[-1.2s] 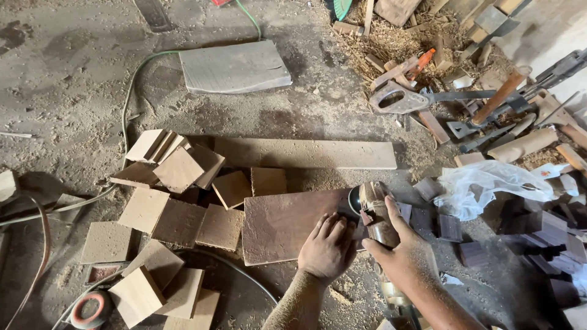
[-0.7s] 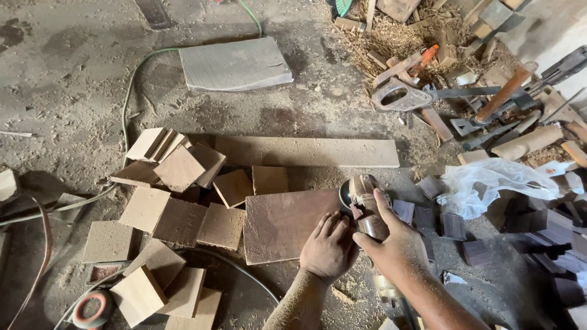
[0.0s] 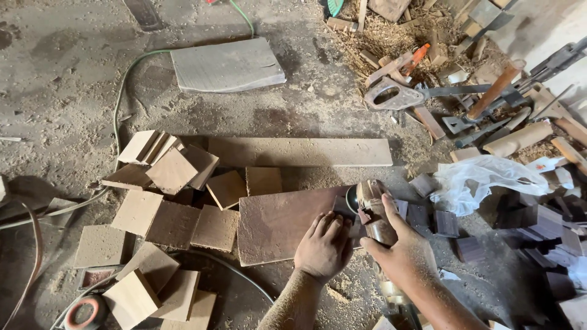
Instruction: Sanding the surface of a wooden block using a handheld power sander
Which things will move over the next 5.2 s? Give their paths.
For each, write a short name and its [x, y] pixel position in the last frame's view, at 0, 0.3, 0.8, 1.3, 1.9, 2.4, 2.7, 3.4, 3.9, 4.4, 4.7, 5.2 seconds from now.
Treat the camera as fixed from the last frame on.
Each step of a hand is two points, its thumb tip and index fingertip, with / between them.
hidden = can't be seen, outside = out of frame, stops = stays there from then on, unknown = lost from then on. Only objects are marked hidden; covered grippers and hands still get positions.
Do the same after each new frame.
handheld angle grinder sander: [379, 229] [367, 227] [379, 229] [434, 237] [462, 252] [448, 253] [443, 251] [400, 233] [383, 232] [375, 233] [370, 231] [368, 232]
left hand: [354, 239]/[348, 222] [355, 239]/[349, 222] [354, 237]/[348, 224] [349, 221]/[325, 206] [336, 225]/[341, 211] [342, 223]/[337, 211] [350, 238]/[351, 210] [347, 231]/[348, 217] [343, 235]/[344, 221] [344, 233]/[344, 222] [342, 233]/[341, 225] [343, 233]/[341, 227]
right hand: [369, 245]/[389, 195] [353, 242]/[376, 192] [368, 245]/[390, 196] [412, 242]/[447, 185] [450, 270]/[474, 216] [437, 276]/[462, 219] [429, 271]/[452, 214] [383, 247]/[410, 193] [371, 248]/[390, 199] [363, 249]/[380, 198] [359, 248]/[375, 198] [356, 249]/[370, 197]

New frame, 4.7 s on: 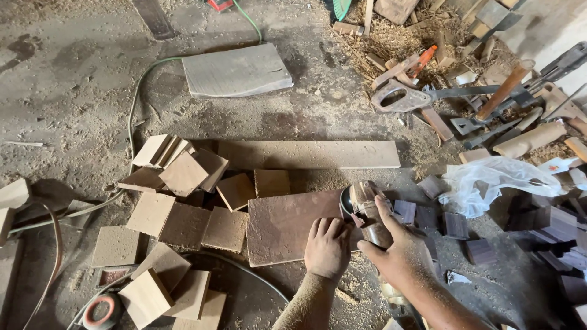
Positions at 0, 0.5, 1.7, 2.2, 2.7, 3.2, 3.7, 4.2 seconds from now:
handheld angle grinder sander: [376, 231] [374, 231] [412, 239] [408, 237] [400, 238] [394, 239] [383, 237] [380, 236]
left hand: [348, 233]/[347, 225] [349, 233]/[347, 227] [361, 237]/[345, 210] [361, 234]/[355, 217] [359, 241]/[362, 228] [359, 237]/[360, 224] stops
right hand: [365, 248]/[381, 198] [362, 249]/[376, 197] [395, 251]/[424, 205] [391, 249]/[424, 205] [385, 254]/[414, 205] [382, 256]/[406, 207] [371, 253]/[390, 205] [369, 253]/[386, 203]

